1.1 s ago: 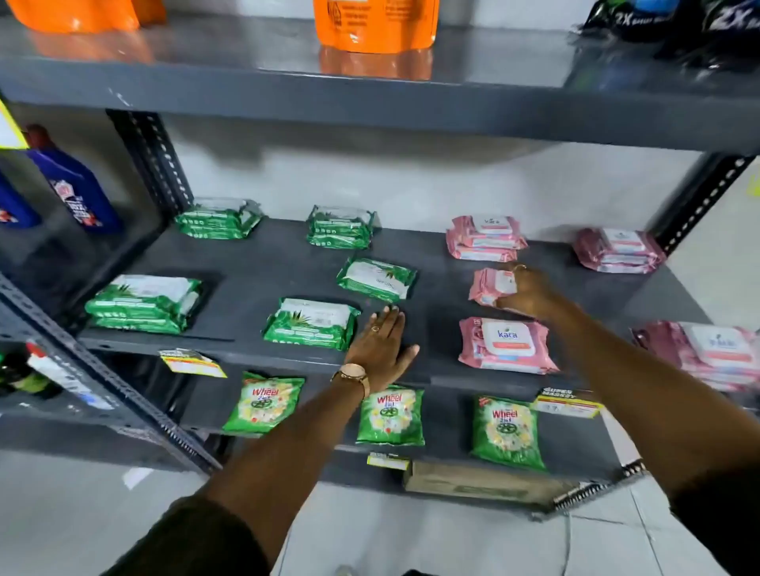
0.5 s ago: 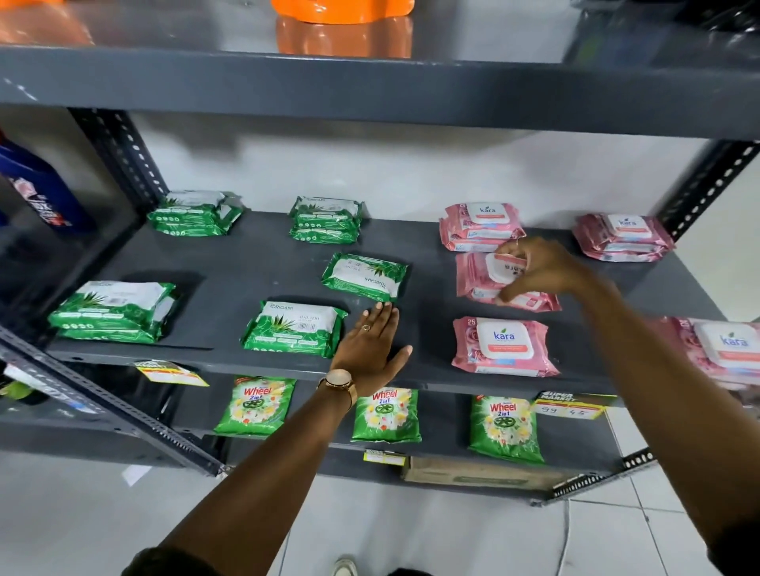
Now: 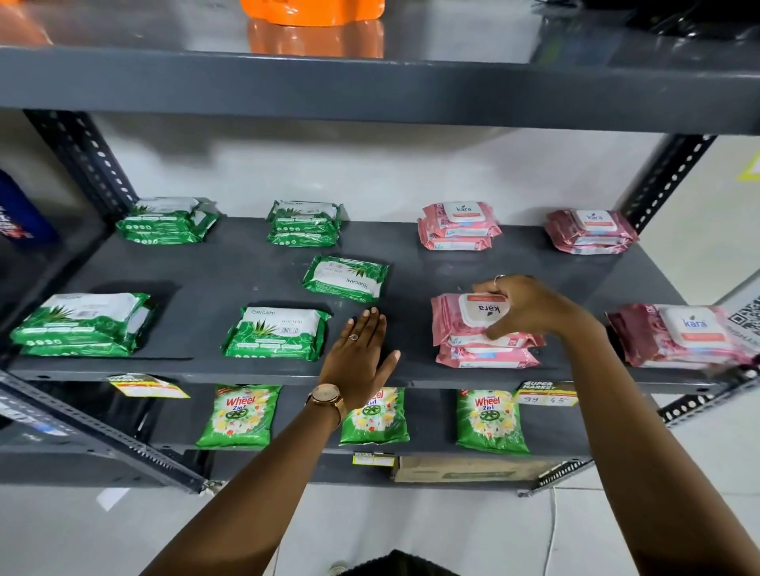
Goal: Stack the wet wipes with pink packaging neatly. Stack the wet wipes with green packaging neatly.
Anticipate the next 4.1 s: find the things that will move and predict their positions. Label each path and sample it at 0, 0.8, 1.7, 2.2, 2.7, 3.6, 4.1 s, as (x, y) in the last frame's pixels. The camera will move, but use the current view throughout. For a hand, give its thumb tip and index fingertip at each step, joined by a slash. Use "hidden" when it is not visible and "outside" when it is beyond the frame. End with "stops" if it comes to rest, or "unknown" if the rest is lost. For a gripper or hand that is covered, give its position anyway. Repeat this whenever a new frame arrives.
green wet wipes pack: (346, 278) (346, 278) (346, 278) (346, 278) (339, 276) (267, 321) (259, 322)
left hand: (395, 351)/(380, 314) (396, 351)/(381, 314) (394, 350)/(380, 314) (289, 325)/(289, 298) (211, 326)/(211, 297) stops
right hand: (485, 340)/(474, 292) (513, 322)/(452, 306) (484, 350)/(486, 289) (366, 294)/(376, 258) (334, 299)/(346, 269) (241, 318)/(285, 289) (297, 314)/(241, 300)

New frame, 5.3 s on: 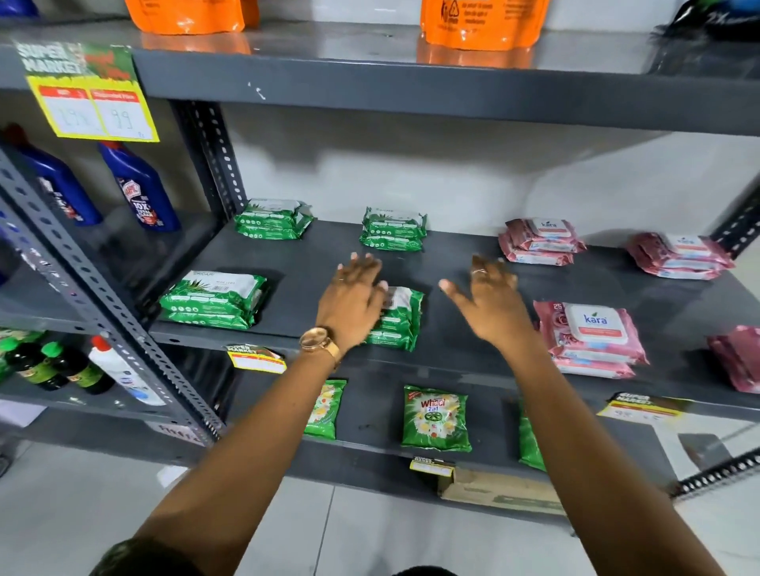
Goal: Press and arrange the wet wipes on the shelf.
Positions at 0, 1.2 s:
left hand: (379, 281)/(376, 257) (415, 281)/(391, 256)
right hand: (443, 281)/(477, 256) (556, 305)/(599, 279)

